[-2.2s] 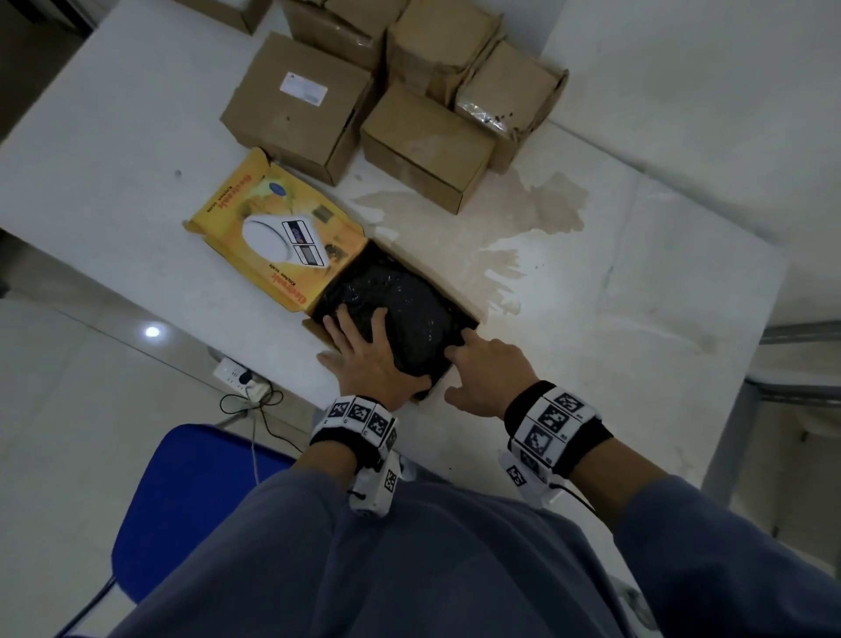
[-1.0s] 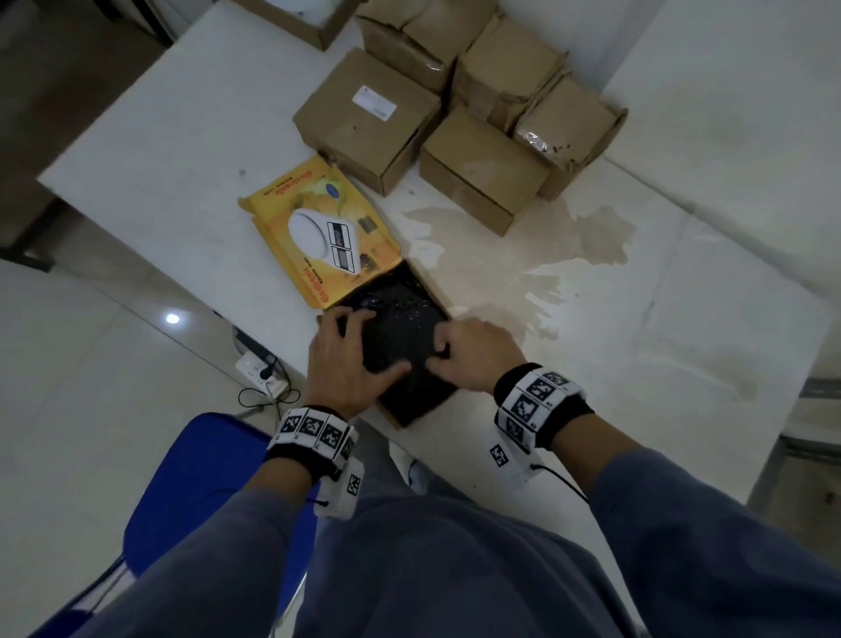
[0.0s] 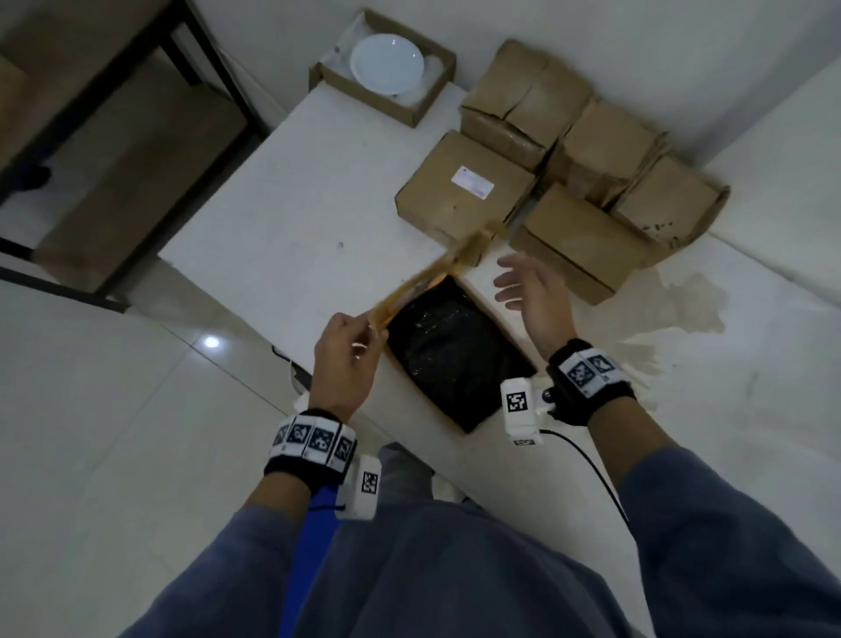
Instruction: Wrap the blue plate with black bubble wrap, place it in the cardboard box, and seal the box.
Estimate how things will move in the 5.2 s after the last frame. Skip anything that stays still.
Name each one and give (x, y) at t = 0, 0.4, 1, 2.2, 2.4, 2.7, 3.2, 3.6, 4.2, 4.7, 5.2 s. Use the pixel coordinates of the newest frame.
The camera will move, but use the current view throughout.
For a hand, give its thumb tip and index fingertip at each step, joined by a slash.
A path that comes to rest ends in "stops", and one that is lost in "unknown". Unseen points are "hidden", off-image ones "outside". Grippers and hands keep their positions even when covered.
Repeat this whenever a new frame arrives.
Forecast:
cardboard box with yellow printed inner lid: (456, 350) (463, 354) (458, 364) (456, 360) (456, 358) (455, 356) (453, 356) (455, 360) (457, 365) (413, 315) (402, 259)
left hand: (381, 329)/(380, 325) (397, 362)/(399, 346) (464, 419)/(436, 395) (437, 402)/(406, 376) (420, 356)/(396, 341) (414, 347)/(399, 336) (415, 350)/(400, 340) (419, 369)/(414, 358) (421, 397)/(412, 394) (338, 332)/(355, 320) (345, 262)/(330, 231)
right hand: (515, 261)/(498, 270) (524, 291)/(507, 297) (527, 372)/(516, 352) (506, 394)/(519, 376) (490, 364)/(499, 331) (481, 351)/(484, 332) (480, 348)/(494, 324) (484, 353)/(506, 347) (502, 388)/(510, 365) (472, 324)/(472, 286) (470, 229)/(468, 253)

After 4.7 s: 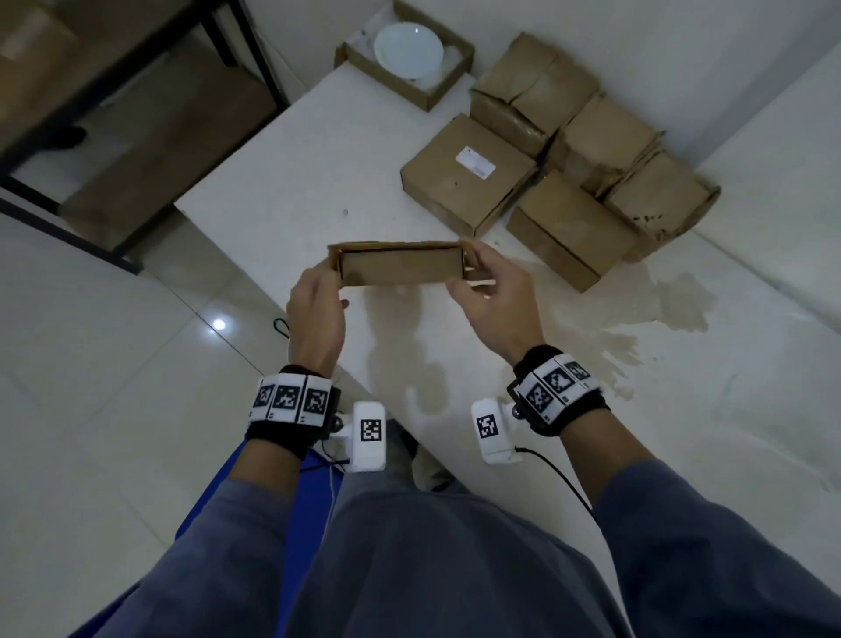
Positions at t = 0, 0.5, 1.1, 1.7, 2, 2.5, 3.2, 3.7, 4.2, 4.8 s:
cardboard box with yellow printed inner lid: (401, 264) (400, 216) (402, 218) (402, 218) (403, 219) (402, 219) (407, 226) (424, 287) (456, 312) (452, 311)
left hand: (329, 271)/(347, 266) (343, 208)/(333, 180) (347, 200)/(335, 174) (347, 203)/(340, 177) (349, 217)/(341, 192) (339, 192)/(339, 185) (357, 171)/(378, 179) (418, 314)/(429, 298) (397, 339)/(428, 295) (404, 332)/(462, 267)
right hand: (454, 276)/(459, 243) (462, 187)/(455, 205) (460, 186)/(458, 174) (460, 193)/(453, 170) (459, 183)/(454, 185) (460, 197)/(453, 191) (461, 165)/(436, 176) (463, 263)/(482, 262) (475, 334)/(510, 296) (436, 356)/(467, 273)

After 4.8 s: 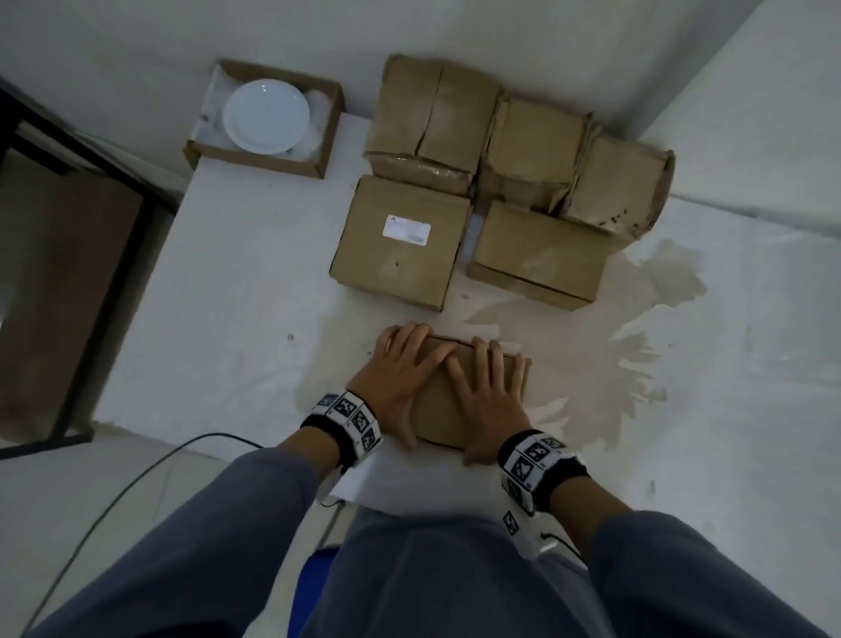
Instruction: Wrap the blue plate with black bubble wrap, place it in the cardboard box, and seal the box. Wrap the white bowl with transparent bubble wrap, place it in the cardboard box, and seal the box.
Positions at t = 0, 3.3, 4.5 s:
cardboard box with yellow printed inner lid: (452, 392) (393, 231) (393, 231)
white-lined cardboard box with white bowl: (265, 120) hidden (607, 414)

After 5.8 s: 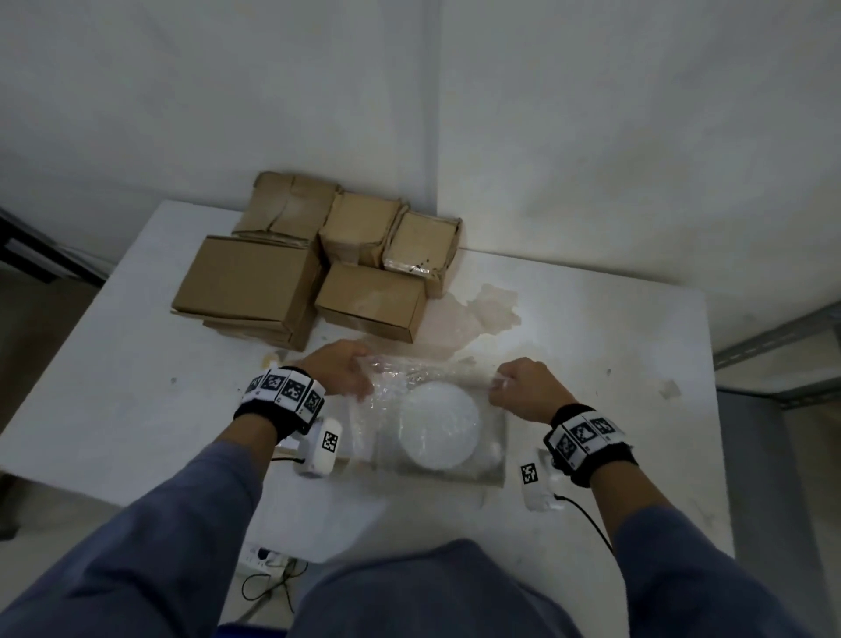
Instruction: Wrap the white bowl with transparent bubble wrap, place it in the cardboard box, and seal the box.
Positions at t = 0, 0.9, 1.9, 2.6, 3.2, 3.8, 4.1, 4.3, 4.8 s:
left hand: (369, 393)/(374, 367) (404, 469)/(419, 418) (409, 461)/(422, 378) (401, 461)/(419, 387) (416, 463)/(426, 380) (412, 460)/(427, 390) (431, 467)/(431, 390) (435, 467)/(433, 397) (423, 465)/(437, 404)
right hand: (493, 392)/(502, 397) (477, 465)/(458, 431) (450, 463)/(470, 394) (459, 454)/(470, 397) (443, 468)/(458, 382) (432, 464)/(449, 396) (436, 466)/(446, 400) (438, 469)/(447, 400) (426, 466)/(449, 402)

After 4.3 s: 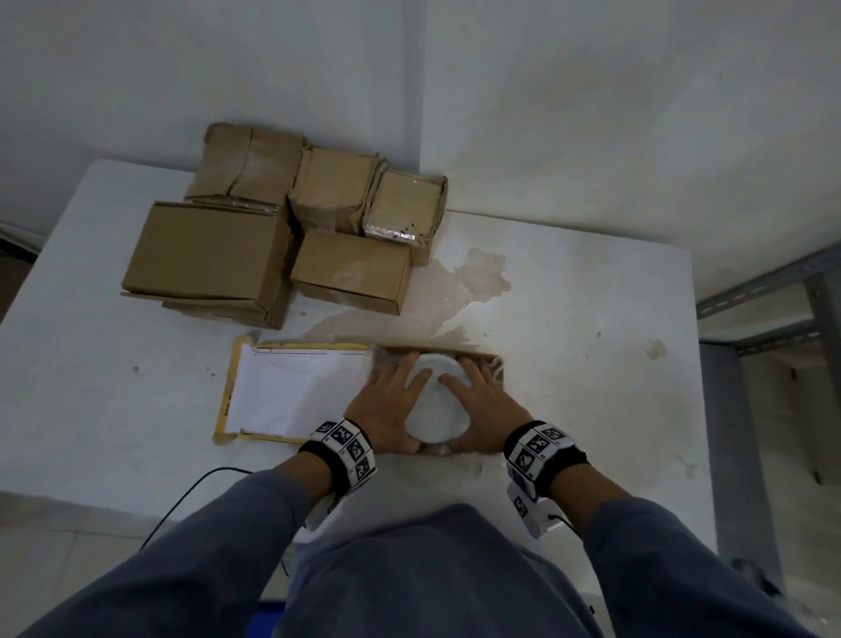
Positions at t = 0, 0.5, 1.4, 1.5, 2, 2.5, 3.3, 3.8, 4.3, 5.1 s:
transparent bubble wrap sheet: (435, 400) (435, 398) (432, 405) (431, 404) (433, 396) (433, 404) (433, 400) (434, 406) (434, 404) (424, 428)
left hand: (433, 443)/(425, 371) (419, 441)/(430, 378) (401, 422)/(403, 359) (393, 433)/(394, 368) (404, 412)/(420, 355) (410, 436)/(418, 357) (386, 424)/(401, 349) (388, 422)/(398, 357) (383, 430)/(397, 357) (411, 448)/(386, 383)
right hand: (435, 444)/(440, 373) (423, 443)/(442, 375) (454, 426)/(465, 366) (462, 421)/(471, 361) (462, 400)/(465, 353) (474, 404)/(465, 354) (479, 424)/(462, 362) (486, 433)/(466, 365) (465, 430)/(464, 365) (468, 434)/(479, 381)

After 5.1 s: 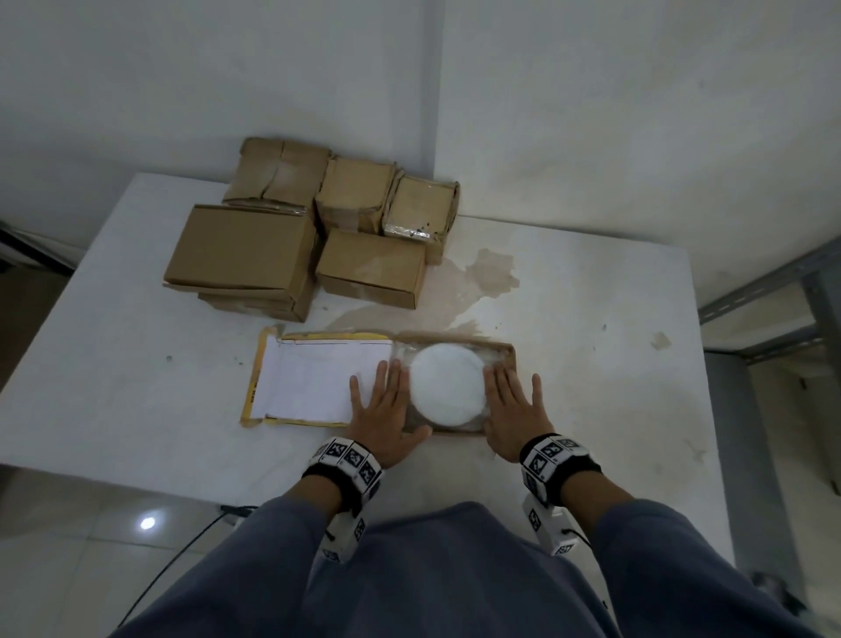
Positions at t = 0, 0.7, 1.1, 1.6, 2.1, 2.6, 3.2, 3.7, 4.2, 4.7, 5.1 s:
white-lined cardboard box with white bowl: (448, 385) (415, 399) (391, 421) (391, 413) (408, 416) (414, 416) (416, 412) (421, 405) (437, 359) (406, 341) (371, 315)
transparent bubble wrap sheet: (448, 385) (396, 431) (396, 431) (396, 431) hidden hidden hidden hidden hidden hidden hidden
left hand: (430, 428)/(405, 369) (315, 427)/(289, 430) (323, 434)/(307, 447) (352, 446)/(340, 437) (348, 468)/(374, 358) (359, 460)/(390, 366) (413, 475)/(448, 402) (423, 473)/(455, 404) (416, 420)/(442, 347) (373, 404)/(401, 328) (337, 339)/(343, 301)
right hand: (483, 419)/(492, 368) (476, 440)/(471, 405) (429, 396)/(430, 392) (386, 360)/(398, 364) (438, 385)/(441, 351) (464, 404)/(495, 362) (481, 447)/(499, 429) (476, 451)/(488, 440) (451, 357)/(477, 353) (405, 327)/(454, 316) (387, 314)/(423, 298)

